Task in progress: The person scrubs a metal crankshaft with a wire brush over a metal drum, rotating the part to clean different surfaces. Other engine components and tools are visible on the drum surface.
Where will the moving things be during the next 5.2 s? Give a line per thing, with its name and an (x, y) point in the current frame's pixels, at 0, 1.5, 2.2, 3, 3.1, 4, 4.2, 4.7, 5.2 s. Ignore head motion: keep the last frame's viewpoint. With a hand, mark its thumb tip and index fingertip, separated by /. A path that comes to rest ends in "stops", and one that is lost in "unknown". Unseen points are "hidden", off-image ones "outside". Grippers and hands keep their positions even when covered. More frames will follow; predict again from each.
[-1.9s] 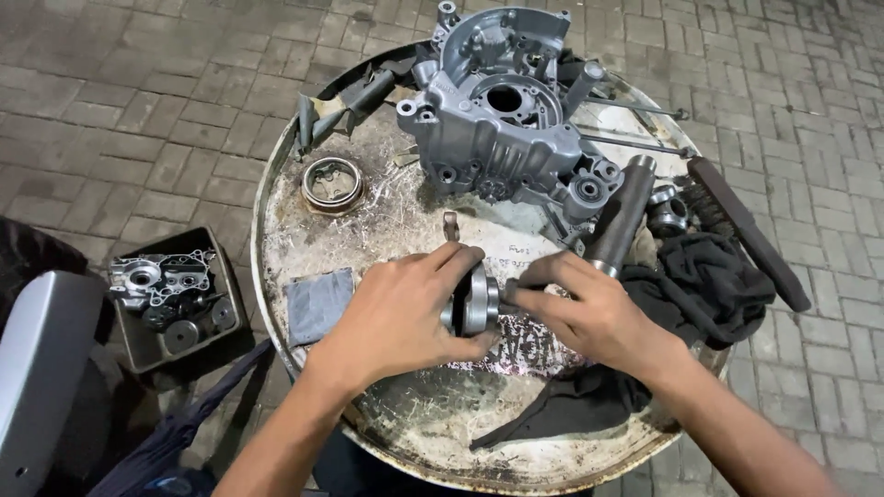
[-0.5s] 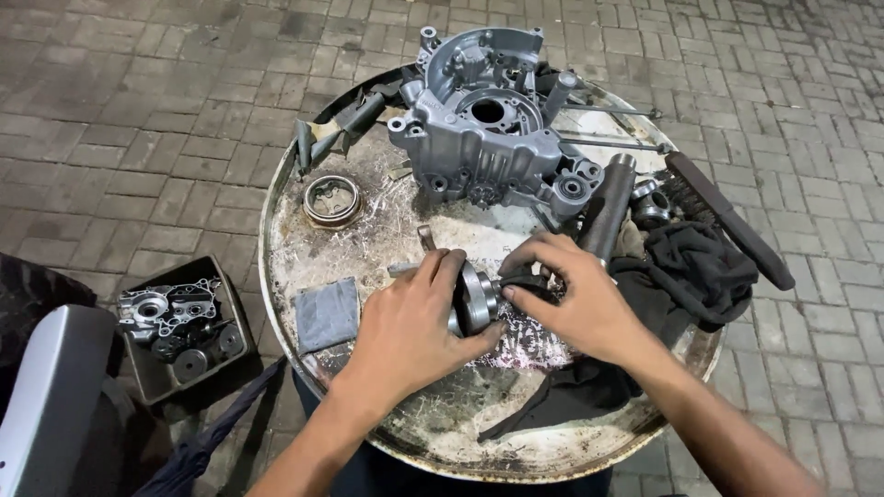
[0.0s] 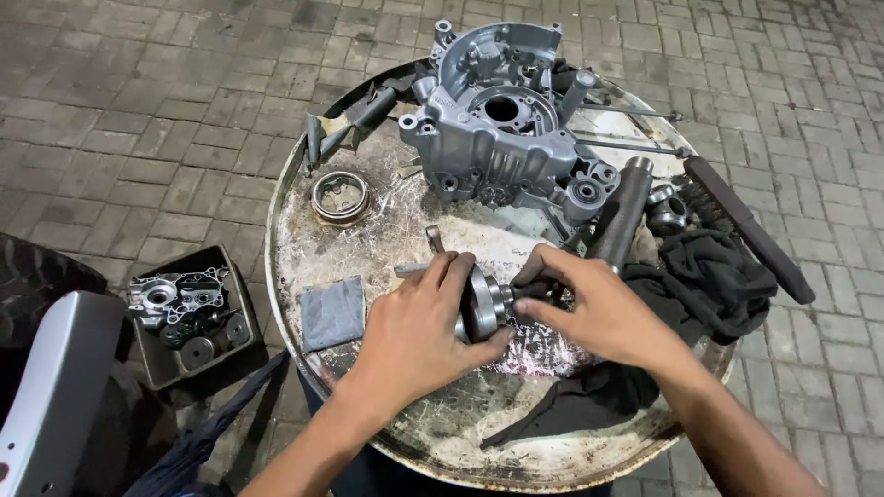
left hand: (518, 333)/(465, 256) (518, 335)/(468, 257) (516, 331)/(469, 260) (517, 340)/(472, 257) (515, 337)/(470, 260) (511, 341)/(479, 266) (508, 341)/(477, 263) (496, 354)/(477, 269) (498, 353)/(477, 268)
right hand: (517, 310)/(520, 294) (524, 290)/(520, 267) (518, 296)/(517, 286) (520, 308)/(517, 289) (519, 303)/(518, 283) (518, 309)/(530, 269) (551, 267)/(559, 256) (541, 284)/(537, 268) (537, 291)/(522, 286)

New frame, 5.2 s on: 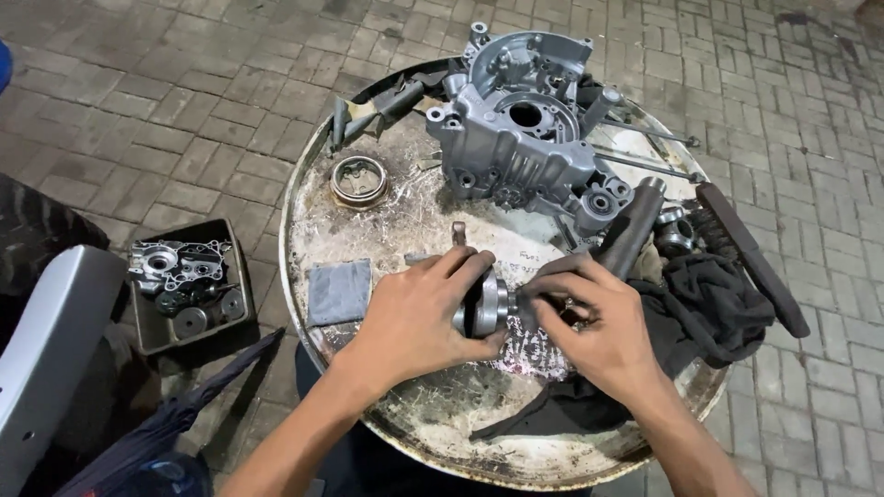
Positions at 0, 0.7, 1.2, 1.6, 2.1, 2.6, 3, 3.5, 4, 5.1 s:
small dark piece of sandpaper: (530, 309) (532, 300) (532, 301) (530, 309) (530, 310) (528, 325) (528, 328) (526, 320) (531, 316) (534, 328)
left hand: (499, 350)/(487, 266) (508, 357)/(490, 269) (501, 354)/(493, 271) stops
right hand: (542, 295)/(528, 289) (528, 300)/(523, 283) (526, 305)/(505, 276) (528, 312)/(508, 306) (530, 304)/(514, 294) (523, 321)/(513, 314) (528, 318)/(517, 307) (527, 307)/(513, 295) (532, 303)/(524, 295) (544, 306)/(519, 294)

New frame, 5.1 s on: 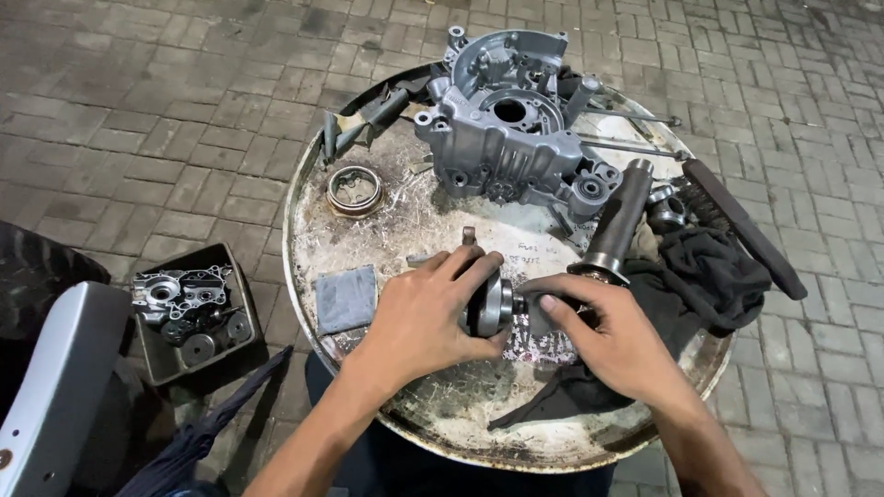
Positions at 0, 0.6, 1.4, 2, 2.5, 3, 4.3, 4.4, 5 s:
right hand: (546, 290)/(521, 282) (530, 309)/(519, 303) (535, 310)/(527, 305) (539, 313)/(526, 307) (544, 286)/(530, 284) (536, 300)/(525, 291) (546, 291)/(540, 281) (546, 292)/(539, 283) (533, 290)/(528, 282)

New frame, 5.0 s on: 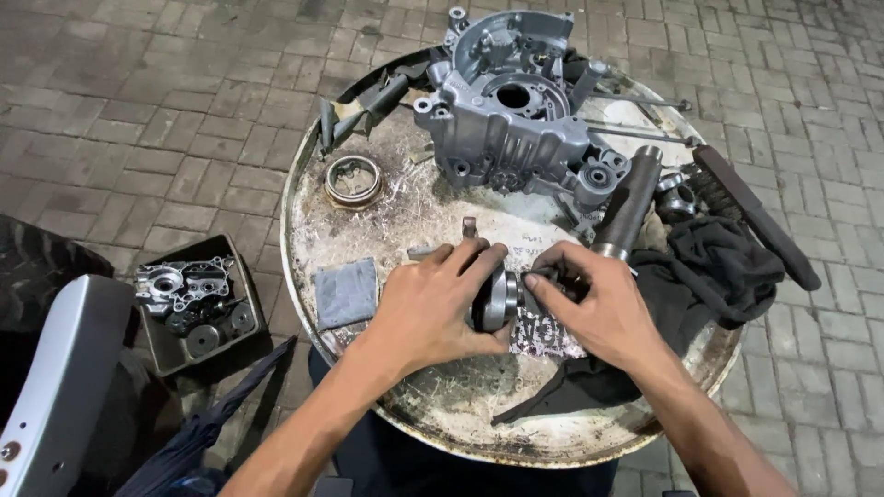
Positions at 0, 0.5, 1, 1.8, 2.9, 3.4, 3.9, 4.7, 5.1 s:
small dark piece of sandpaper: (539, 293) (538, 298) (540, 300) (566, 263) (544, 296) (540, 304) (534, 298) stops
right hand: (537, 280)/(532, 271) (538, 286)/(528, 280) (534, 294)/(525, 286) (570, 256)/(564, 248) (555, 308)/(542, 302) (552, 317)/(540, 312) (541, 312)/(537, 303) (547, 299)/(539, 300) (543, 301)/(539, 299)

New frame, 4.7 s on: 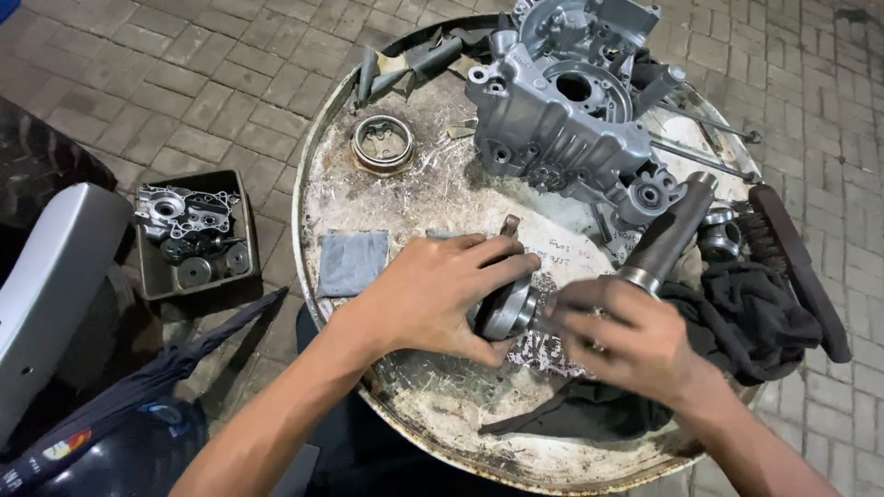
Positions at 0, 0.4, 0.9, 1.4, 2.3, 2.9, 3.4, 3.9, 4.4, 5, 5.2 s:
small dark piece of sandpaper: (547, 318) (546, 317) (547, 314) (551, 310) (538, 343) (557, 304) (552, 309) (560, 308) (538, 341) (551, 315) (550, 308)
right hand: (564, 318)/(556, 318) (559, 319)/(556, 317) (565, 314)/(558, 314) (564, 311)/(556, 309) (542, 374)/(536, 349) (561, 315)/(557, 310) (566, 306)/(558, 315) (575, 323)/(571, 314) (554, 352)/(543, 352) (567, 335)/(555, 330) (571, 319)/(558, 317)

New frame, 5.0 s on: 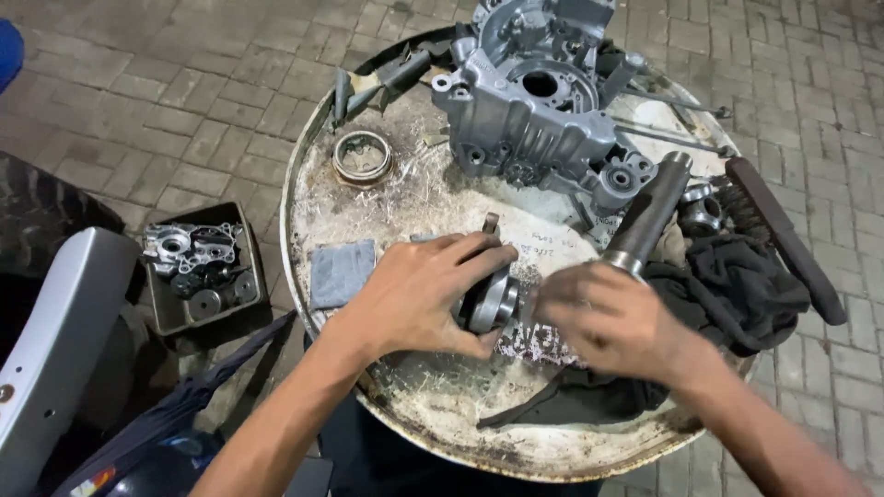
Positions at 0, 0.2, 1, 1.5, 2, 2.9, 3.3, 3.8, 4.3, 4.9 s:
steel crankshaft with connecting rod: (486, 298) (487, 298) (485, 300) (485, 299) (484, 297) (486, 294) (484, 298) (483, 301) (481, 293) (497, 260)
small dark piece of sandpaper: (536, 305) (533, 298) (530, 309) (526, 304) (529, 302) (529, 304) (561, 268) (563, 280) (551, 287) (544, 298)
left hand: (502, 357)/(508, 264) (505, 355)/(510, 263) (499, 360)/(510, 263) (491, 359)/(512, 256) (487, 362)/(516, 251) (496, 362)/(514, 250) (503, 353)/(506, 262) (496, 350)/(507, 262) (499, 344)/(510, 264) (518, 291)/(509, 237)
right hand: (554, 322)/(541, 319) (554, 306)/(541, 306) (548, 334)/(536, 322) (552, 306)/(528, 318) (553, 303)/(539, 313) (546, 313)/(530, 315) (573, 277)/(559, 276) (575, 287)/(562, 287) (561, 289)/(559, 285) (559, 299)/(549, 296)

